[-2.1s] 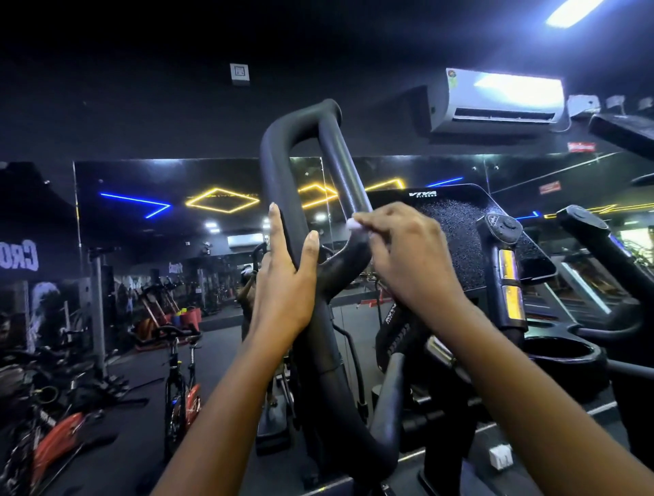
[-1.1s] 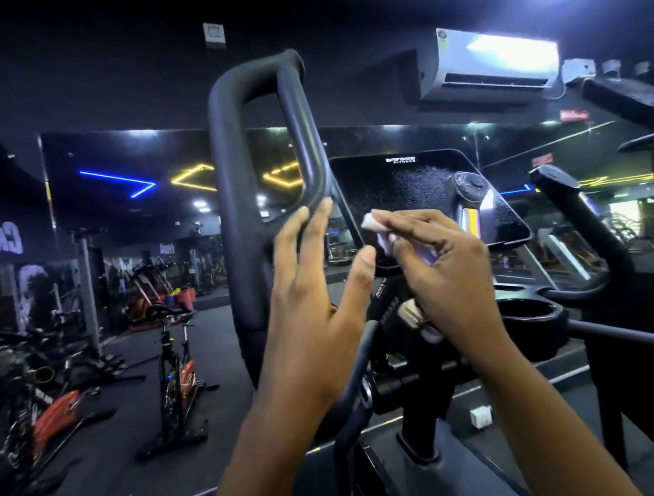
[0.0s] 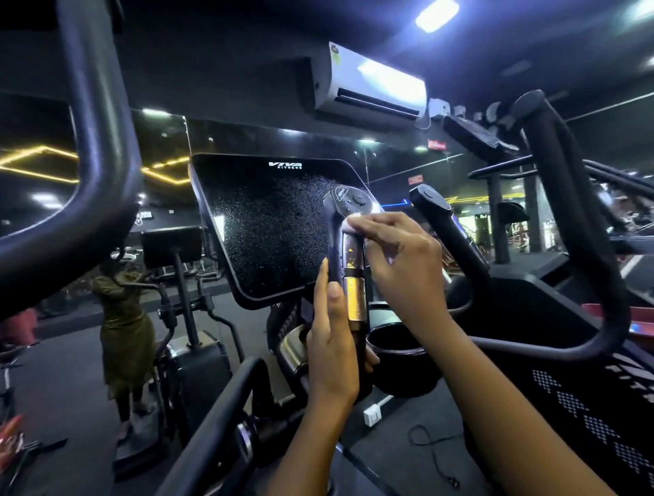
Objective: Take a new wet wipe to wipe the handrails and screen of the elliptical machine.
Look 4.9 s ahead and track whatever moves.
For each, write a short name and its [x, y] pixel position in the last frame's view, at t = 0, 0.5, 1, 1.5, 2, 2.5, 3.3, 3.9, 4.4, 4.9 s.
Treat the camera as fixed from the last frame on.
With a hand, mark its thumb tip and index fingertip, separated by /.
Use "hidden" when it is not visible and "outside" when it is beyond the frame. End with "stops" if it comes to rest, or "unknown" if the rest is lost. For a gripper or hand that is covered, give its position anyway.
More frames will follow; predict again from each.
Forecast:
white wet wipe: [349, 224] [376, 281] [367, 310] [330, 248] [360, 301] [363, 313] [352, 196] [352, 186] [358, 230] [343, 204]
left hand: [338, 285]/[332, 252] [330, 290]/[331, 255] [338, 297]/[332, 253] [329, 286]/[331, 257] [331, 300]/[330, 260] [336, 298]/[337, 264] [349, 229]/[338, 221] [353, 225]/[339, 219] [341, 230]/[346, 224] [350, 221]/[338, 217]
right hand: [369, 242]/[352, 220] [383, 287]/[373, 266] [380, 328]/[366, 308] [349, 258]/[335, 243] [387, 291]/[365, 271] [378, 341]/[352, 315] [367, 221]/[351, 197] [384, 203]/[354, 180] [375, 251]/[362, 226] [365, 224]/[343, 205]

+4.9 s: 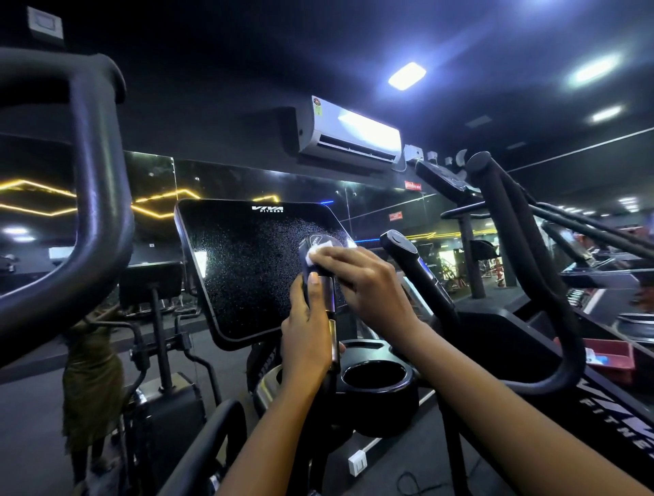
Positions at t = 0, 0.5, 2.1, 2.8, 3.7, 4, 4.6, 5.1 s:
white wet wipe: [316, 252] [333, 276] [363, 284] [233, 221] [204, 273] [216, 213] [217, 272] [228, 210]
left hand: [319, 270]/[312, 262] [321, 284]/[305, 254] [223, 283]/[203, 273] [189, 240]/[185, 238] [178, 245]/[195, 234] [189, 250]/[183, 243] [196, 245]/[186, 240] [193, 250]/[184, 242]
right hand: [336, 269]/[316, 253] [340, 304]/[336, 277] [368, 291]/[358, 272] [240, 225]/[232, 220] [219, 291]/[201, 283] [228, 218]/[219, 210] [228, 283]/[212, 280] [232, 220]/[224, 214]

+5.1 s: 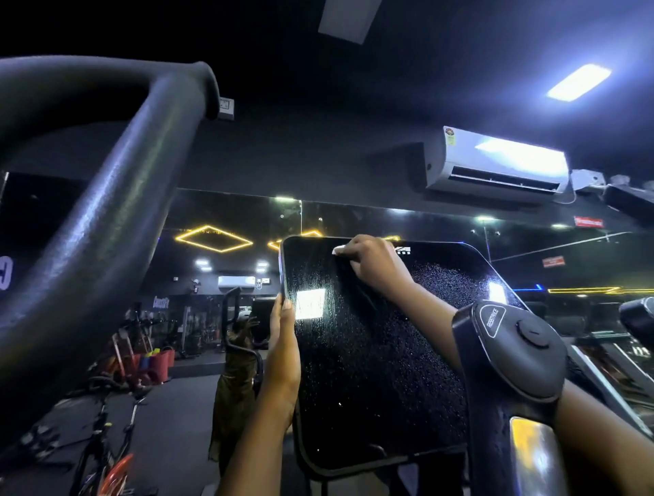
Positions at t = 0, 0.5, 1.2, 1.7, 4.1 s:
white wet wipe: [338, 250] [357, 257] [348, 358] [376, 265] [379, 315]
left hand: [287, 302]/[282, 288] [298, 300]/[280, 277] [298, 301]/[282, 280] [297, 301]/[280, 280] [297, 351]/[282, 328]
right hand: [343, 263]/[333, 256] [369, 262]/[356, 252] [372, 359]/[351, 348] [388, 277]/[375, 267] [426, 377]/[401, 353]

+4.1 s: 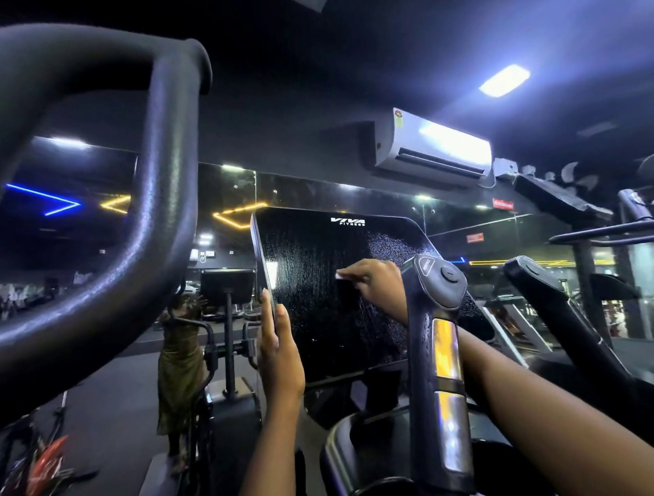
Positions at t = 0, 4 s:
white wet wipe: [339, 275] [388, 316]
left hand: [281, 300]/[262, 285] [359, 277]/[341, 247]
right hand: [375, 321]/[356, 305] [416, 315]/[416, 337]

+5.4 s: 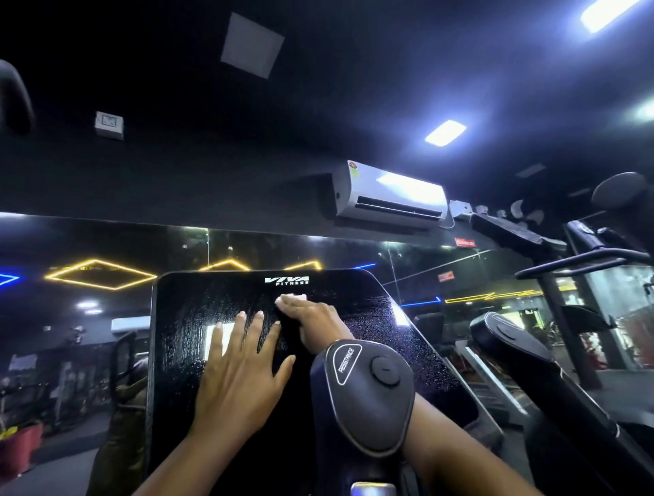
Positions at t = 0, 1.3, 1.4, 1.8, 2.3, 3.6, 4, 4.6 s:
white wet wipe: [291, 300] [371, 274] [309, 309] [384, 314] [307, 319] [456, 390] hidden hidden
left hand: [298, 356]/[264, 374] [302, 350]/[265, 346] [299, 345]/[262, 353] [295, 349]/[262, 374] [293, 372]/[268, 355] [321, 400]/[281, 355] [302, 430]/[269, 454] [298, 435]/[273, 420]
right hand: [298, 325]/[277, 298] [377, 297]/[359, 278] [331, 326]/[314, 305] [401, 338]/[380, 313] [315, 343]/[304, 316] [478, 408]/[455, 388] [422, 355]/[395, 335] [430, 359]/[411, 346]

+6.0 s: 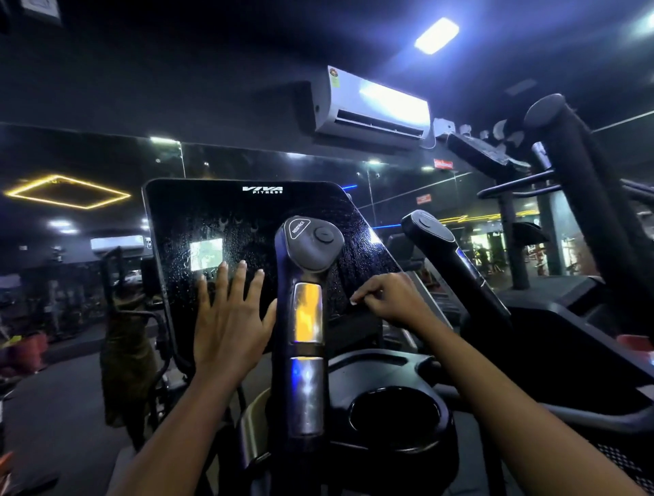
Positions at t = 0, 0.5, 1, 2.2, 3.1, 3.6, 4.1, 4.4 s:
white wet wipe: hidden [326, 270] hidden [331, 287] [377, 261] [314, 262] [242, 263] [269, 208]
left hand: [275, 304]/[258, 274] [258, 304]/[247, 301] [272, 308]/[252, 270] [274, 303]/[258, 264] [268, 283]/[248, 305] [227, 269]/[202, 241] [185, 248]/[147, 234] [182, 250]/[149, 233]
right hand: [370, 296]/[352, 297] [349, 282]/[329, 279] [331, 246]/[323, 247] [333, 278]/[318, 279] [380, 264]/[372, 256] unknown

